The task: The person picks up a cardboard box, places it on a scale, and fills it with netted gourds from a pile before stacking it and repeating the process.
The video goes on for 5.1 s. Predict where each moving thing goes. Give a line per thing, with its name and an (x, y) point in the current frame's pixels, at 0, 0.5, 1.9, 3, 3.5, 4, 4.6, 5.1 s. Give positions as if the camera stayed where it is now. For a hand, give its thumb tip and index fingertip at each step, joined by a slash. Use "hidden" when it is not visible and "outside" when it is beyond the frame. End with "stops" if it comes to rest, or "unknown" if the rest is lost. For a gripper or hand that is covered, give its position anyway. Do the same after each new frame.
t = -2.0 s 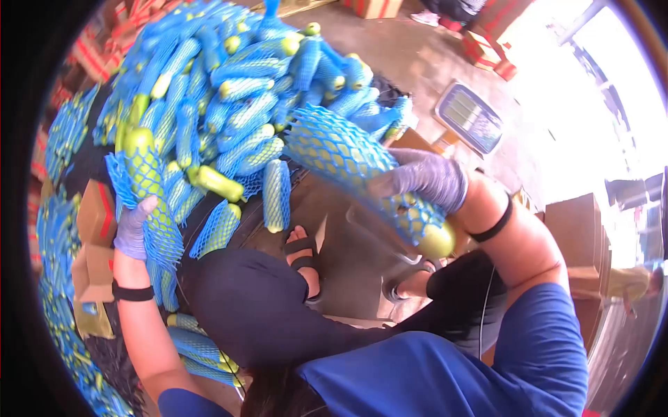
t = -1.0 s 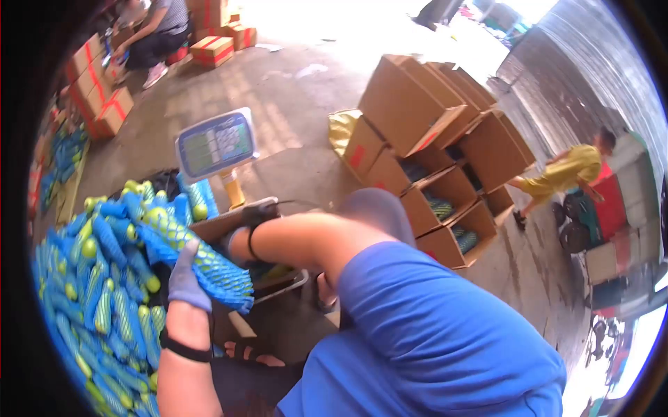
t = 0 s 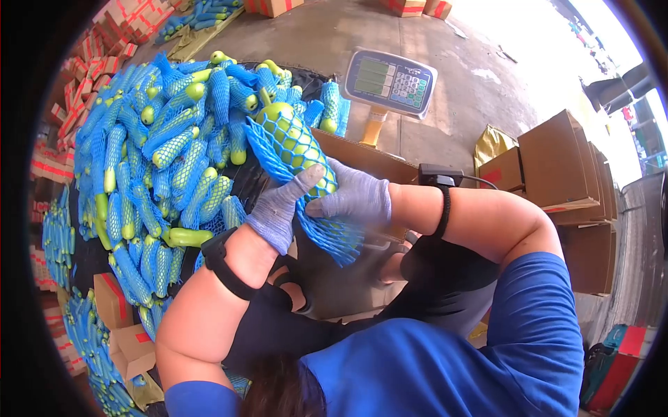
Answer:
green gourd in loose blue net: (301, 167) (253, 192) hidden hidden hidden hidden hidden hidden
green gourd in blue net: (219, 96) (219, 96) (217, 80) (345, 199) (338, 206) (344, 208) stops
left hand: (313, 169)/(316, 154) (268, 197)/(275, 175) (232, 98)/(213, 100) (293, 201)/(274, 173) (297, 191)/(275, 173) (298, 188)/(275, 170) (294, 187)/(275, 174) (298, 195)/(284, 189)
right hand: (307, 214)/(296, 167) (369, 279)/(317, 223) (400, 143)/(398, 122) (331, 219)/(330, 192) (335, 222)/(341, 200) (380, 190)/(378, 189) (365, 202)/(370, 191) (351, 203)/(358, 181)

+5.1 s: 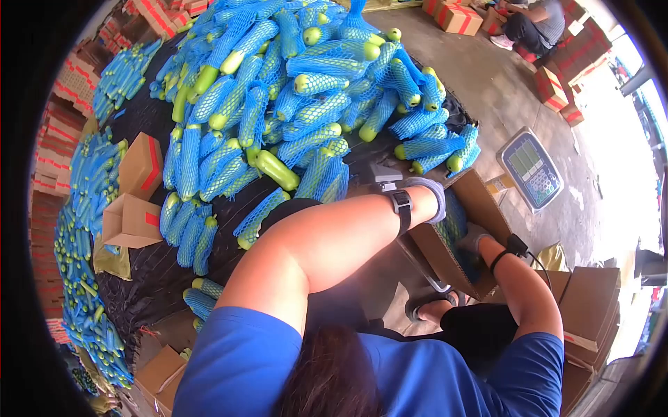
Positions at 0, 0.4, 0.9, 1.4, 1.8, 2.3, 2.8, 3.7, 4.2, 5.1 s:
green gourd in blue net: hidden (472, 230) (461, 189) (302, 137) (318, 112) (318, 112) hidden hidden hidden hidden
green gourd in blue net: (254, 115) (254, 115) (254, 115) (254, 115) (254, 115) (255, 111) (248, 102) (539, 229) (562, 246) (515, 207)
left hand: (439, 217)/(425, 201) (437, 199)/(420, 180) (485, 185)/(478, 176) (289, 164)/(277, 136) (293, 135)/(265, 127) (262, 126)/(241, 121) (311, 160)/(284, 99) (533, 289)/(537, 255) (524, 264)/(540, 244) (419, 136)/(444, 151)
right hand: (455, 244)/(465, 229) (475, 227)/(472, 236) (481, 299)/(469, 212) (521, 265)/(515, 232) (509, 249)/(510, 225) (494, 251)/(497, 224) (430, 312)/(453, 209) (560, 295)/(497, 279) (523, 300)/(517, 270) (504, 218)/(507, 199)

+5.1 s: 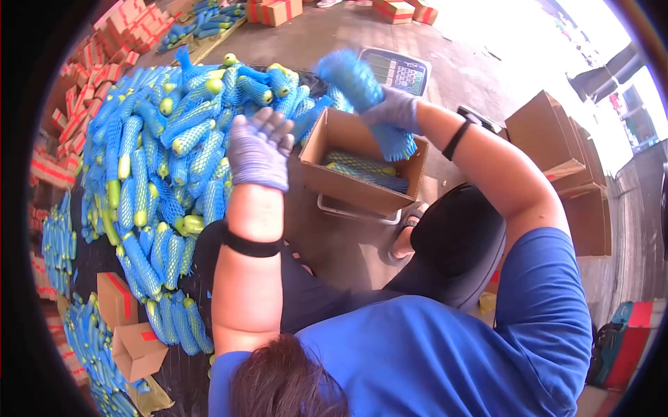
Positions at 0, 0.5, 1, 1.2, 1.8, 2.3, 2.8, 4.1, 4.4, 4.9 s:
open cardboard box with red tape: (363, 162) (363, 162) (366, 158) (368, 157) (405, 134) (556, 167) (578, 228) hidden hidden hidden
green gourd in blue net: (367, 104) (358, 158) (371, 157) (371, 157) (371, 157) (371, 157) hidden hidden hidden hidden
left hand: (237, 115)/(267, 111) (263, 122)/(278, 125) (306, 137)/(289, 143) (316, 137)/(288, 142) (352, 111)/(345, 111) (523, 98)/(517, 93) (583, 170)/(579, 166) (162, 380)/(160, 361) (245, 396)/(248, 394) (147, 351)/(138, 357)
right hand: (359, 118)/(357, 104) (364, 163)/(365, 152) (422, 149)/(438, 172) (419, 151)/(431, 170) (440, 152)/(439, 144) (576, 213)/(573, 215) (600, 262)/(594, 265) (510, 144)/(499, 129) (399, 142)/(387, 124) (346, 118)/(338, 114)

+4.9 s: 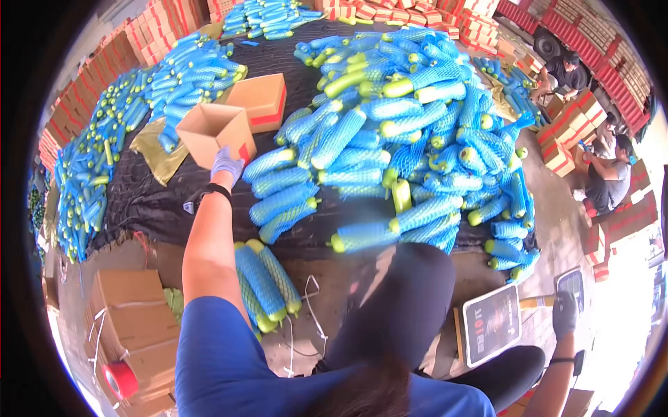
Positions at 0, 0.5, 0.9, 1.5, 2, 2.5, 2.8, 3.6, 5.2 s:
open cardboard box with red tape: (217, 136) (211, 146) (320, 91) (511, 316) stops
green gourd in blue net: (426, 212) (426, 212) (426, 212) (426, 212) (434, 210) (538, 250) (582, 297) hidden hidden
green gourd in blue net: (430, 228) (430, 228) (430, 228) (430, 228) (430, 228) (430, 228) (430, 228) (454, 222) hidden
green gourd in blue net: hidden (439, 247) (439, 247) (439, 247) (439, 247) (439, 247) (439, 247) (439, 247) (465, 245)
left hand: (241, 161)/(226, 148) (217, 157)/(217, 154) (285, 159)/(296, 149) (446, 224)/(454, 211) (413, 229)/(412, 200) (521, 272)/(528, 258) (457, 258)/(457, 244) (460, 223)/(460, 216) (456, 264)/(457, 246)
right hand: (559, 302)/(559, 295) (552, 309)/(550, 308) (546, 279)/(555, 259) (512, 341)/(515, 339) (521, 335)/(524, 339) (546, 258)/(534, 245) (586, 292)/(578, 282) (523, 310)/(523, 307) (521, 308)/(522, 313)

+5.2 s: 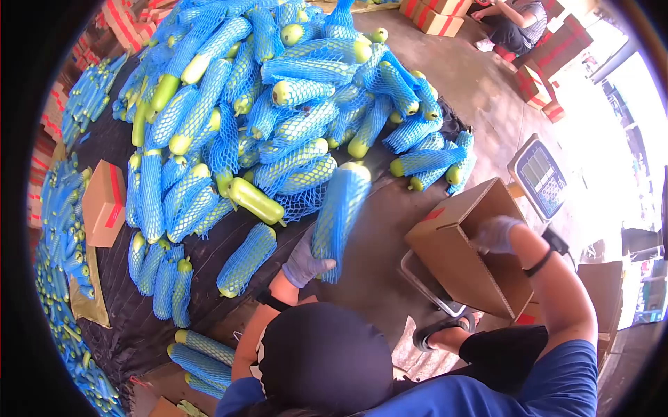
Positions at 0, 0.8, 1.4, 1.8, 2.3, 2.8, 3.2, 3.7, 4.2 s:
green gourd in blue net: (340, 217) (507, 253) (484, 237) (502, 230) hidden hidden hidden hidden hidden
green gourd in blue net: (247, 260) (262, 252) (254, 248) (261, 239) (388, 279) (249, 256) stops
left hand: (334, 262)/(333, 223) (260, 249)/(254, 241) (247, 279)/(229, 254) (249, 276)/(234, 249) (334, 282)/(346, 248) (241, 278)/(228, 254) (197, 232)/(190, 232) (196, 170)/(178, 155) (246, 104)/(242, 89)
right hand: (478, 245)/(484, 246) (504, 269)/(514, 249) (482, 261)/(497, 258) (500, 274)/(503, 258) (448, 321)/(438, 284) (443, 323)/(434, 294) (429, 322)/(419, 296) (425, 315)/(415, 291) (465, 302)/(457, 277)

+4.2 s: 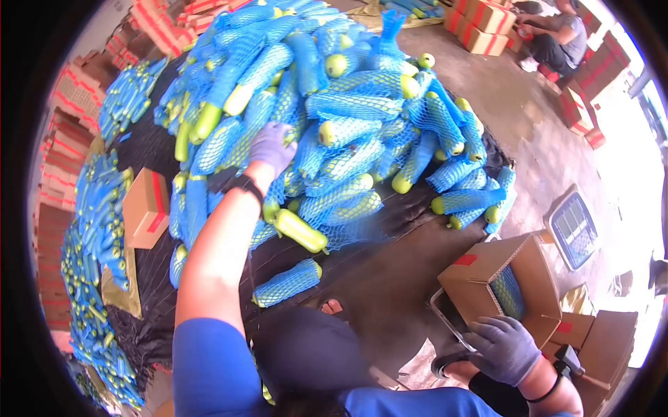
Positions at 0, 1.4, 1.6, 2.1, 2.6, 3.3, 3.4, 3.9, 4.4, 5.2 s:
open cardboard box with red tape: (501, 290) (501, 290) (501, 290) (501, 290) (501, 290) (502, 288) (500, 287) (520, 282) (571, 364) (557, 393)
green gourd in blue net: (273, 141) (321, 194) (492, 301) (499, 299) (497, 304) (504, 304) (504, 304) (504, 304) (504, 304) hidden
left hand: (292, 144)/(287, 127) (299, 236)/(289, 176) (484, 342)/(531, 310) (507, 310)/(523, 268) (493, 295)/(502, 252) (501, 276)/(489, 254) (507, 274)/(487, 257) (529, 271)/(521, 250) (599, 366)/(601, 351) (599, 390)/(608, 381)
right hand: (471, 362)/(468, 341) (521, 372)/(537, 340) (507, 377)/(543, 318) (506, 338)/(505, 318) (514, 329)/(520, 328) (555, 309)/(557, 303) (561, 311)/(564, 311) (560, 340)/(554, 340) outside outside

